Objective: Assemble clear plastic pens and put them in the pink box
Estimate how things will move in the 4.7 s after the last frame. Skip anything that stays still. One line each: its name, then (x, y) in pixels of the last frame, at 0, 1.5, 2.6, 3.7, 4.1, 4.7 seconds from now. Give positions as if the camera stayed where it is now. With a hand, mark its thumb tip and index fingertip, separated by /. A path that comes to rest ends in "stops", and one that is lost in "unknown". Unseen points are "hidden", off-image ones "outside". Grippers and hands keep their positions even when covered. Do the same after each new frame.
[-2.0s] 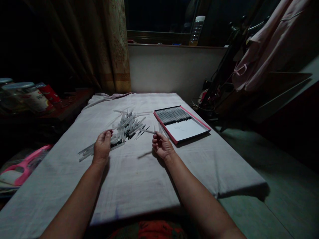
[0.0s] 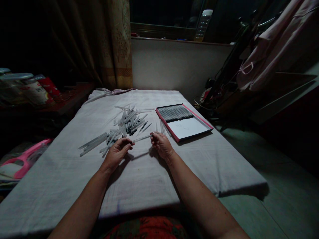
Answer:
left hand: (134, 144)/(131, 143) (132, 143)/(129, 142) (129, 139)/(127, 140) stops
right hand: (150, 133)/(151, 134) (148, 137)/(152, 142) (148, 137)/(150, 142) (146, 137)/(149, 145) (146, 138)/(148, 142) (145, 140)/(148, 147)

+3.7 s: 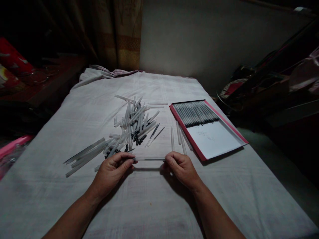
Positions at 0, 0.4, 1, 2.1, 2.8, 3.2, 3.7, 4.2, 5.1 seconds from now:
clear plastic pen: (150, 159) (150, 158) (149, 160) (162, 156) (165, 152) (156, 158) (155, 159) (152, 163) (148, 172)
clear pen cap: hidden hidden hidden hidden hidden (120, 150) (120, 154) (129, 157) (138, 172)
left hand: (136, 161)/(133, 159) (135, 160)/(133, 158) (135, 161)/(133, 159) (132, 162)/(135, 158) (111, 146)/(111, 142) (123, 154)/(122, 148) (124, 156)/(122, 153) (132, 161)/(134, 157) (140, 174)/(142, 177)
right hand: (163, 157)/(166, 166) (163, 159)/(163, 161) (161, 160)/(163, 168) (167, 153)/(163, 153) (163, 154)/(157, 152) (156, 162)/(152, 159) (155, 164)/(152, 159) (156, 167)/(151, 163) (155, 175)/(150, 174)

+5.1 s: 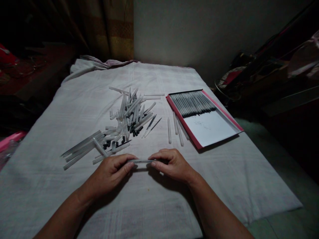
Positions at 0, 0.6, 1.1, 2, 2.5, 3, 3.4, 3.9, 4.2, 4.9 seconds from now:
clear plastic pen: (145, 161) (145, 162) (144, 160) (193, 108) (176, 101) hidden hidden hidden hidden hidden
small clear pen tip piece: hidden hidden hidden hidden hidden hidden hidden hidden (136, 135) (120, 146)
left hand: (136, 163)/(139, 166) (141, 163)/(137, 167) (142, 161)/(137, 164) (121, 145)/(126, 142) (123, 146)/(126, 143) (123, 146)/(126, 142) (123, 146)/(126, 146) (124, 148)/(126, 146) (125, 152)/(128, 141) (117, 152)/(122, 148)
right hand: (152, 164)/(147, 163) (152, 164)/(147, 165) (149, 162)/(145, 165) (191, 108)/(190, 109) (176, 102)/(174, 103) (168, 106)/(164, 106) (146, 126)/(141, 123) (143, 124)/(141, 122) (137, 137)/(135, 135) (156, 131)/(153, 130)

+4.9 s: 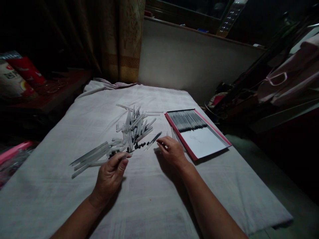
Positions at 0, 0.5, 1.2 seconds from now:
small clear pen tip piece: (129, 155) (138, 160) (138, 160)
left hand: (126, 159)/(129, 157) (136, 166)/(140, 157) (136, 166)/(139, 160)

